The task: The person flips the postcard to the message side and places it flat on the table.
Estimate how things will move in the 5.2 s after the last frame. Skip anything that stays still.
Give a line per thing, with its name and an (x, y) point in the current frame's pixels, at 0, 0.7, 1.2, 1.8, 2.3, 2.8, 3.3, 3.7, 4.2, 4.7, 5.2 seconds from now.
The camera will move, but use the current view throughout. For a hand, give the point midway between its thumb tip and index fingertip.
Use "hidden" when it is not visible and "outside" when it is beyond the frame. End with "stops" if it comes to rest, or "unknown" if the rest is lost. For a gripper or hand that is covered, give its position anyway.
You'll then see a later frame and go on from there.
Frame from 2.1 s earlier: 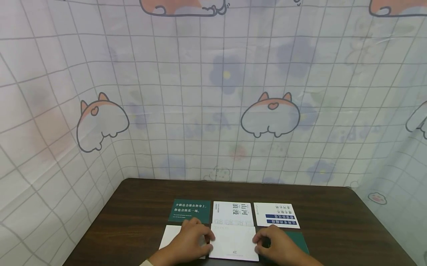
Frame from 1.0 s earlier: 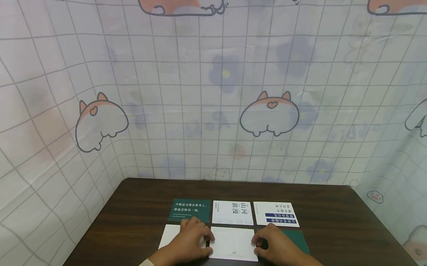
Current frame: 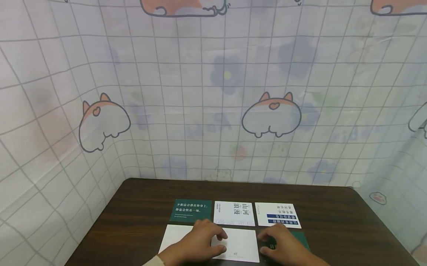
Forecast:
left hand: (226, 240) (237, 242) (243, 243) (250, 244) (253, 243) (256, 241) (258, 238) (258, 238) stops
right hand: (257, 242) (264, 241) (269, 242) (275, 242) (280, 241) (284, 241) (288, 241) (291, 241) (295, 240) stops

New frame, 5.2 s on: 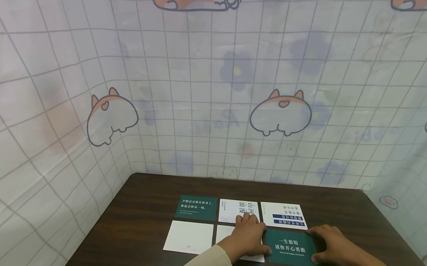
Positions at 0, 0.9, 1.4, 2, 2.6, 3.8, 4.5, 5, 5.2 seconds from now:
green postcard with white back: (291, 247) (292, 246) (293, 245) (294, 244) (295, 242) (295, 238) (298, 240) (296, 242) (295, 243)
left hand: (267, 238) (267, 235) (268, 232) (265, 225) (266, 231) (267, 231) (268, 233) stops
right hand: (304, 241) (304, 240) (307, 237) (310, 233) (313, 238) stops

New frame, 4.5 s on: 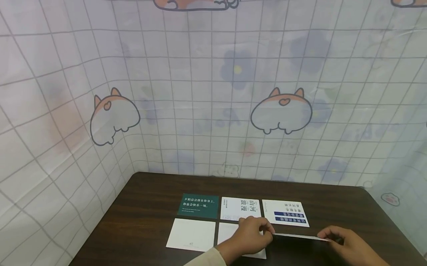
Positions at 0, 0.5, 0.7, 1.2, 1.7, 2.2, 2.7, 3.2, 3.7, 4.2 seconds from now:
green postcard with white back: (300, 237) (298, 239) (297, 240) (296, 243) (295, 244) stops
left hand: (270, 230) (271, 231) (271, 233) (271, 238) (271, 240) (271, 241) (271, 242) (271, 243) (269, 238) (258, 232)
right hand: (317, 235) (316, 235) (315, 236) (312, 240) (312, 242) (311, 243) (311, 244) (311, 246) (306, 238) (293, 232)

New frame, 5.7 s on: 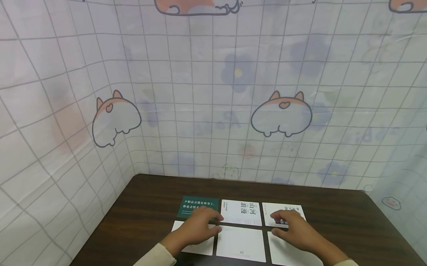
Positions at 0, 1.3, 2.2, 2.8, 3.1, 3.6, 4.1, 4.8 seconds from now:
left hand: (222, 221) (198, 207) (188, 204) (184, 202) stops
right hand: (268, 222) (252, 213) (243, 210) (237, 207) (233, 207) (227, 206) (222, 204) (217, 203)

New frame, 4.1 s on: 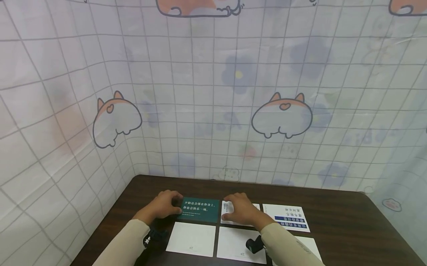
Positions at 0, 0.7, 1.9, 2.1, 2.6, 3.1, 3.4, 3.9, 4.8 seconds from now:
right hand: (222, 205) (218, 205) (216, 207) (216, 206) (215, 205) (215, 205) (215, 204) (218, 198) (219, 205)

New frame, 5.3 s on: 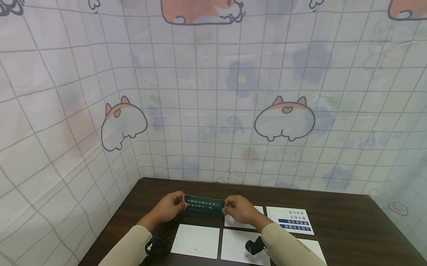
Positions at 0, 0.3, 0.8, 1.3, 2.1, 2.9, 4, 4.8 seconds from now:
left hand: (186, 201) (187, 202) (185, 205) (185, 202) (186, 204) (186, 208) (186, 208) (195, 204)

